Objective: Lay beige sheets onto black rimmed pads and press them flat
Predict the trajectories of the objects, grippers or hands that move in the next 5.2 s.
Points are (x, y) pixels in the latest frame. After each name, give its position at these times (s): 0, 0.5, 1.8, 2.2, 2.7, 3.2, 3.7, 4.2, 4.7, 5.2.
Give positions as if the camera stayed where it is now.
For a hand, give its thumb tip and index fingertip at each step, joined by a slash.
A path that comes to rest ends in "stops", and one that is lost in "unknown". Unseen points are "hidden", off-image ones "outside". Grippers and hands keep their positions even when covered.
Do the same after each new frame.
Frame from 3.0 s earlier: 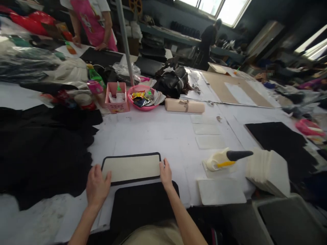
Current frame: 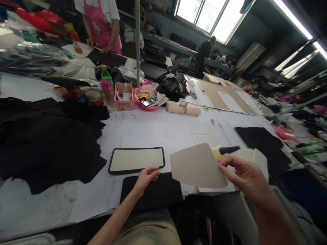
beige sheet: (198, 167) (181, 187) (155, 191) (152, 191) stops
left hand: (159, 171)/(159, 170) (148, 180)/(149, 183) (128, 197)/(125, 202) (126, 198)/(122, 202) (125, 198)/(121, 201) (126, 196)/(122, 200) stops
right hand: (219, 165)/(220, 169) (213, 186)/(215, 189) (184, 188)/(185, 192) (182, 189)/(182, 192) (182, 189)/(181, 192) stops

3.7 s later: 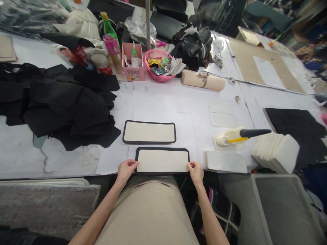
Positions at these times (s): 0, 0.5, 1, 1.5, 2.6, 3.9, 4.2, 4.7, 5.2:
left hand: (139, 162)/(137, 165) (140, 163)/(137, 165) (140, 162)/(137, 165) (141, 162)/(137, 165) (141, 162)/(137, 165) (140, 163)/(136, 166) (149, 162)/(149, 153) (156, 166)/(156, 151) (159, 165)/(161, 152)
right hand: (190, 164)/(189, 165) (190, 164)/(189, 165) (189, 164)/(189, 165) (190, 164)/(188, 165) (189, 163)/(188, 165) (163, 159)/(164, 149) (161, 160)/(163, 149) (175, 160)/(180, 149) (165, 162)/(166, 150)

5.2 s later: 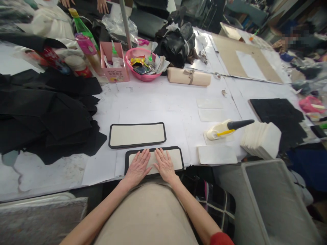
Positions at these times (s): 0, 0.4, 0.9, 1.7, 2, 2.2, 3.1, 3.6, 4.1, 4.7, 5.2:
beige sheet: (155, 161) (155, 161) (155, 161) (152, 165) (141, 147) (138, 136) stops
black rounded pad: (154, 161) (154, 161) (154, 161) (152, 165) (141, 147) (138, 136) stops
beige sheet: (212, 114) (212, 114) (212, 114) (212, 114) (212, 114) (212, 114) (215, 115) (215, 114) (223, 110) (232, 153) (201, 171)
left hand: (151, 166)/(151, 153) (152, 168)/(153, 154) (143, 167)/(143, 153) (127, 168)/(125, 167) (113, 149)/(109, 148) (112, 136)/(108, 136) (146, 141)/(143, 138) (146, 141)/(143, 137) (145, 138)/(143, 137) (170, 150)/(170, 148) (160, 154)/(159, 156)
right hand: (156, 162)/(156, 151) (154, 163)/(153, 152) (168, 157)/(172, 146) (177, 162)/(178, 158) (171, 142)/(172, 137) (166, 134)/(166, 129) (201, 116)/(201, 117) (203, 114)/(202, 115) (230, 111)/(230, 111) (283, 169)/(284, 171) (254, 182)/(255, 182)

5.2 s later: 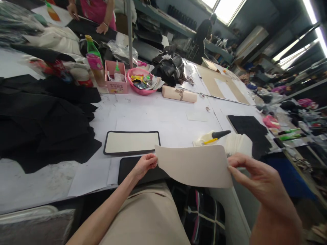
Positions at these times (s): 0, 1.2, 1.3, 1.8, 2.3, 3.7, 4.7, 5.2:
beige sheet: (193, 166) (148, 169) stops
left hand: (157, 157)/(155, 160) (124, 175)/(120, 178) (124, 175)/(120, 178) (125, 174)/(120, 178) (125, 173)/(121, 177) (125, 173)/(120, 178) (142, 173)/(141, 159) (142, 173)/(141, 160)
right hand: (228, 167)/(229, 168) (175, 166)/(174, 168) (175, 166)/(174, 167) (174, 165)/(173, 166) (173, 164)/(173, 166) (177, 163)/(175, 163) (148, 168)/(149, 156) (161, 164)/(164, 153)

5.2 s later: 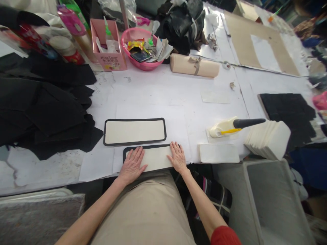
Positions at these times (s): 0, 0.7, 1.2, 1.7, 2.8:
left hand: (146, 164)/(145, 150) (144, 163)/(143, 150) (142, 165)/(142, 151) (138, 166)/(135, 152) (125, 169)/(124, 165)

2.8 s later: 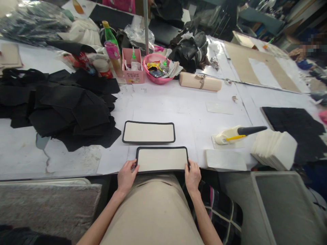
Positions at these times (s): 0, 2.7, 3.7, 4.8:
beige sheet: (162, 159) (147, 131) stops
black rounded pad: (162, 159) (147, 131) stops
beige sheet: (220, 108) (210, 103) (209, 142) (172, 185)
left hand: (138, 164)/(137, 162) (154, 157)/(152, 159) (128, 172)/(126, 178) (143, 167)/(142, 170)
right hand: (187, 163)/(187, 160) (218, 106)/(219, 106) (255, 155)/(256, 154) (217, 180)/(219, 182)

